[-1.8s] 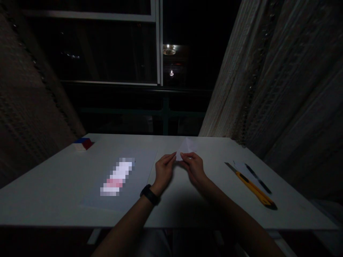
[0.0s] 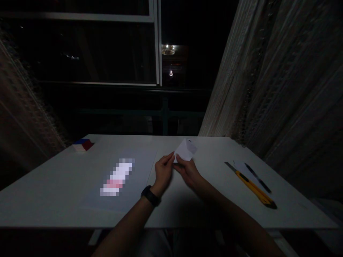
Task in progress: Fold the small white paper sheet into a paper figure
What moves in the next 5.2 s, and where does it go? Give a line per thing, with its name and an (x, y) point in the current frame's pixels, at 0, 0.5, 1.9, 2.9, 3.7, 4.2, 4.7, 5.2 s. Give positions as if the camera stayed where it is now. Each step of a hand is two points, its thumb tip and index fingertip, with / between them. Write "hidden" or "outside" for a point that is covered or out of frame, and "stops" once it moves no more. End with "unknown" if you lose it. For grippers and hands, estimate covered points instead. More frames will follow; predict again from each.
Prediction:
small folded white paper: (185, 151) (184, 155) (175, 150) (184, 150) (190, 149) (192, 149) (190, 149) (183, 151)
left hand: (175, 158)/(174, 153) (183, 164)/(179, 159) (177, 160)/(174, 160) unknown
right hand: (179, 157)/(178, 153) (181, 161)/(181, 155) (174, 167)/(177, 170) (179, 157)/(180, 157) (183, 155)/(184, 154) (185, 154)/(186, 153) (183, 156)/(185, 154) (178, 161)/(179, 158)

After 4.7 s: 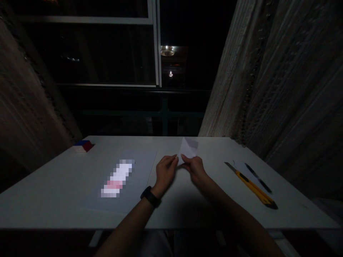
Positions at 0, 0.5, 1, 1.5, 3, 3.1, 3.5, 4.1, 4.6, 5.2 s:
small folded white paper: (188, 149) (181, 152) (173, 152) (172, 152) (174, 150) (174, 150) (174, 151) (182, 144) (179, 147) (178, 148)
left hand: (178, 160)/(179, 157) (176, 159)/(175, 161) (170, 155)/(169, 158) (169, 155)/(169, 158) (172, 157)/(172, 159) (172, 158)/(172, 159) (173, 158)/(173, 160) (183, 168)/(179, 163) (183, 166)/(178, 167) (182, 166)/(180, 170)
right hand: (181, 156)/(183, 154) (176, 161)/(177, 159) (169, 167)/(173, 170) (169, 169)/(173, 168) (173, 163)/(175, 166) (173, 163)/(176, 168) (176, 160)/(179, 165) (182, 154)/(185, 159) (180, 158)/(184, 162) (179, 159)/(185, 163)

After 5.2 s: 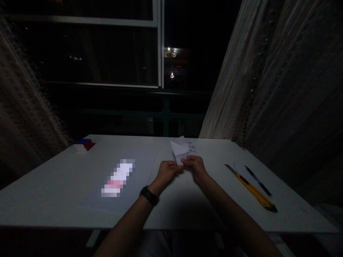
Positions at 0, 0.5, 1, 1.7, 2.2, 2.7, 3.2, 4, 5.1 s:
small folded white paper: (180, 149) (181, 152) (180, 154) (181, 155) (180, 155) (174, 157) (179, 153) (182, 149) (184, 151)
left hand: (185, 167)/(182, 170) (185, 168)/(179, 173) (185, 166)/(181, 171) (185, 167)/(183, 171) (184, 167)/(183, 169) (183, 166)/(179, 159) (184, 169)/(179, 163) (182, 168)/(177, 161) (184, 168)/(180, 163)
right hand: (182, 160)/(187, 163) (184, 158)/(190, 162) (184, 159)/(189, 161) (186, 157)/(191, 159) (187, 156)/(190, 159) (180, 158)/(183, 161) (186, 153)/(188, 158) (182, 162)/(186, 153) (188, 161)/(191, 148)

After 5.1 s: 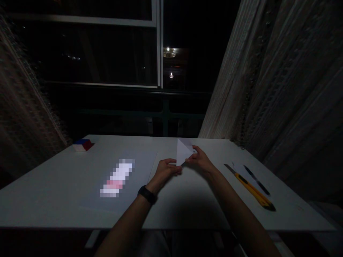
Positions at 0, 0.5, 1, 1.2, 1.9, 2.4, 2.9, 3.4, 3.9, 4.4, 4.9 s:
small folded white paper: (183, 151) (182, 152) (181, 150) (183, 150) (184, 149) (187, 147) (177, 155) (176, 158) (174, 160) (177, 164) (176, 166)
left hand: (183, 167)/(179, 163) (184, 167)/(179, 164) (181, 165)/(177, 163) (183, 166)/(180, 164) (182, 165)/(177, 158) (175, 157)/(174, 156) (173, 155)/(178, 157) (176, 158)/(178, 158) (171, 156)/(173, 158) (177, 160)/(175, 156) (175, 159)/(171, 155)
right hand: (187, 161)/(190, 147) (188, 160)/(190, 146) (188, 158)/(189, 148) (184, 158)/(188, 148) (185, 156)/(190, 147) (190, 153)/(197, 149) (180, 159)/(178, 154) (183, 156)/(183, 161) (181, 166)/(183, 160) (181, 159)/(183, 162) (181, 158)/(182, 159)

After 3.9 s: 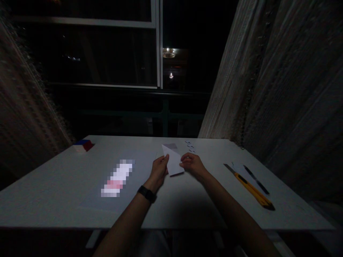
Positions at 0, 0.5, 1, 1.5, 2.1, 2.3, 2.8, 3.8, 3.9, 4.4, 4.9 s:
small folded white paper: (173, 160) (176, 164) (175, 166) (176, 167) (176, 169) (176, 169) (182, 169) (181, 171) (181, 171) (182, 170) (178, 170)
left hand: (170, 156)/(172, 158) (176, 160)/(174, 157) (175, 159)/(171, 155) (175, 160)/(172, 155) (174, 159)/(177, 157) (177, 161)/(178, 157) (179, 162)/(180, 162) (179, 165)/(177, 160) (179, 165)/(176, 159) (180, 164)/(180, 157) (176, 161)/(176, 160)
right hand: (180, 166)/(182, 161) (180, 159)/(182, 162) (180, 158)/(181, 159) (182, 157)/(184, 160) (181, 161)/(183, 159) (181, 161)/(184, 160) (181, 162)/(181, 155) (179, 163)/(179, 155) stops

